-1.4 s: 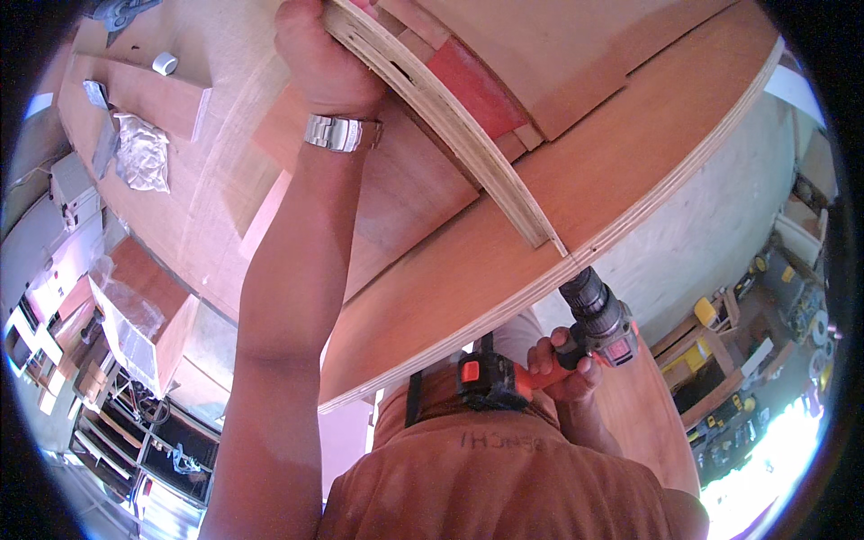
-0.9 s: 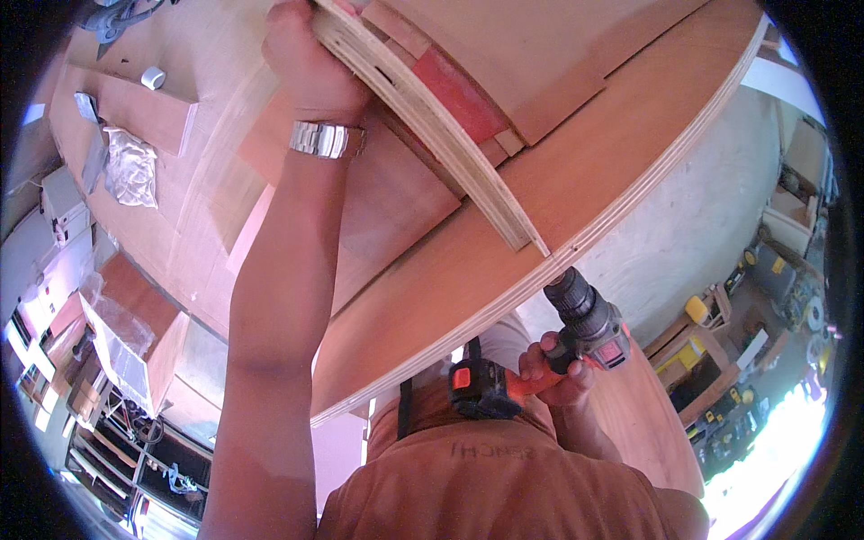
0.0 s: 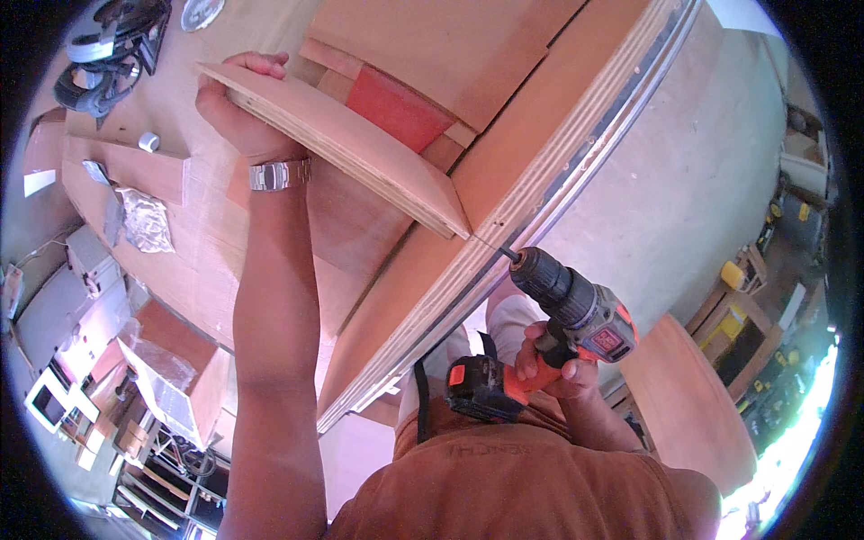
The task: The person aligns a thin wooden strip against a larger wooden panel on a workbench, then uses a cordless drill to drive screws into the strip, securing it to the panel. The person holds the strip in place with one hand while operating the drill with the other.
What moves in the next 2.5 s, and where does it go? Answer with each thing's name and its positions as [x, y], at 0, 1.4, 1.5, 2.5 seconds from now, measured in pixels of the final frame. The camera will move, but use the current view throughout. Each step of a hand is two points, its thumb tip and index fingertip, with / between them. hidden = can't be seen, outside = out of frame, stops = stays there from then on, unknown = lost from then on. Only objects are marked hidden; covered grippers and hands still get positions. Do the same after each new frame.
orange and black cordless drill: [560, 333] [550, 319] [551, 319] [559, 304]
left hand: [205, 80]/[263, 62] [157, 118]/[225, 85] [160, 117]/[225, 86] [226, 77]/[275, 67]
right hand: [572, 366]/[534, 328] [552, 370]/[522, 330] [553, 368]/[523, 329] [565, 339]/[542, 292]

